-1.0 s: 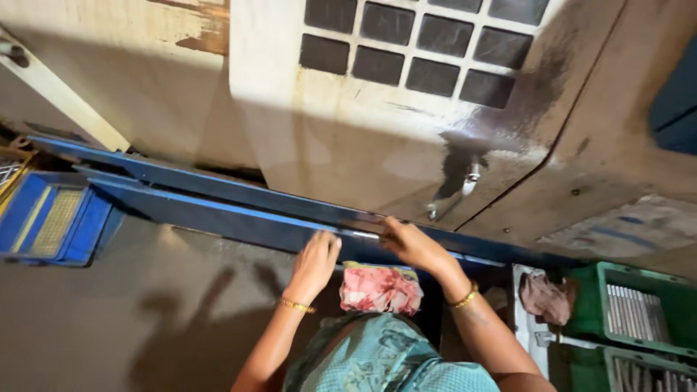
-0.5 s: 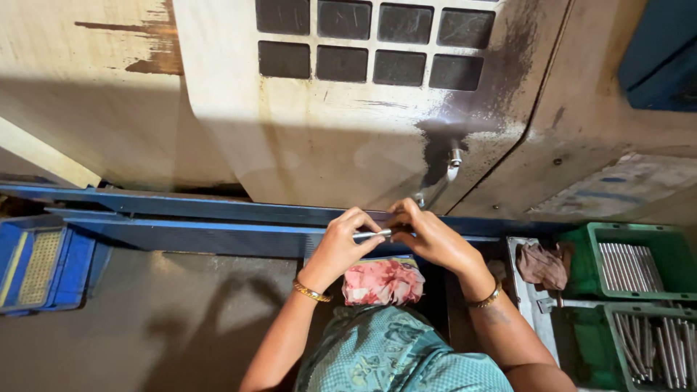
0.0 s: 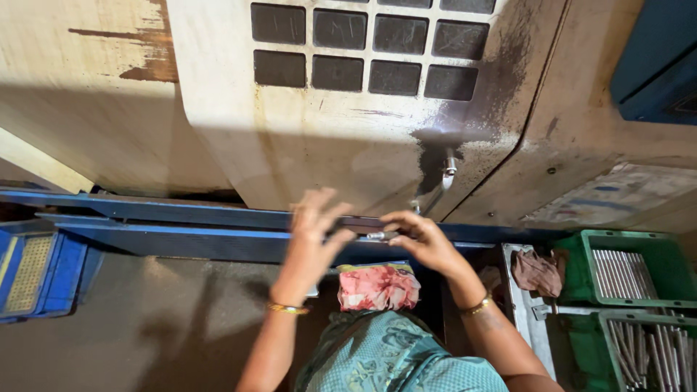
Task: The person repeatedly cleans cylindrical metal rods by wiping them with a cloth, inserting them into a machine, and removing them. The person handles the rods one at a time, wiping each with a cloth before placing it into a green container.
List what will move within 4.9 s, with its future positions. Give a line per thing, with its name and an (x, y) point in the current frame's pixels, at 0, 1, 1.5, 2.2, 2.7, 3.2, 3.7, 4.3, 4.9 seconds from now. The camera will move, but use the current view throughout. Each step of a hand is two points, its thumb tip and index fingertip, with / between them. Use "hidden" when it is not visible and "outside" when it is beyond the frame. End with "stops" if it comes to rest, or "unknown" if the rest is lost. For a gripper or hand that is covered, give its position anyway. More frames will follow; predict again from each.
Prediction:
shiny metal rod: (378, 236) (464, 258) (506, 268) (646, 276) hidden hidden hidden hidden hidden
pinkish-brown wiping cloth: (537, 271) (537, 271) (537, 271) (537, 271) (537, 271) (537, 271) (528, 272) (551, 239) (462, 243)
left hand: (349, 236)/(344, 211) (466, 256)/(463, 251) (516, 258)/(517, 262) (593, 319)/(611, 289) (569, 320)/(590, 292) (571, 316)/(590, 292) (497, 292)/(497, 282) (477, 291)/(478, 280) (413, 283)/(416, 275)
right hand: (392, 243)/(387, 225) (440, 258)/(435, 251) (489, 265)/(486, 255) (629, 268)/(637, 253) (638, 267)/(630, 262) (623, 272)/(631, 266) (531, 265)/(535, 247) (562, 242)/(555, 242) (509, 221)/(502, 221)

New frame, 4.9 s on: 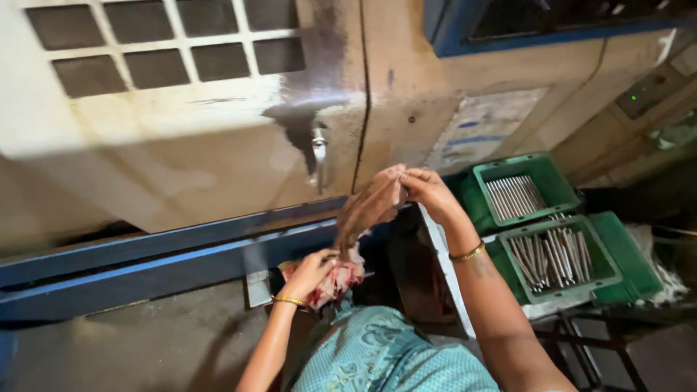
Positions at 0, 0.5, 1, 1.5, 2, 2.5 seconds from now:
pinkish-brown wiping cloth: (369, 207) (336, 236) (333, 233) (336, 239) (375, 242) (387, 199)
left hand: (337, 258)/(340, 250) (315, 244)/(339, 247) (338, 238)/(328, 206) (338, 211)/(347, 197) (365, 212)/(382, 204) (395, 201)/(393, 189)
right hand: (404, 176)/(398, 178) (361, 197)/(349, 192) (324, 248)/(326, 215) (328, 238)/(328, 225) (416, 210)/(369, 182) (429, 180)/(428, 157)

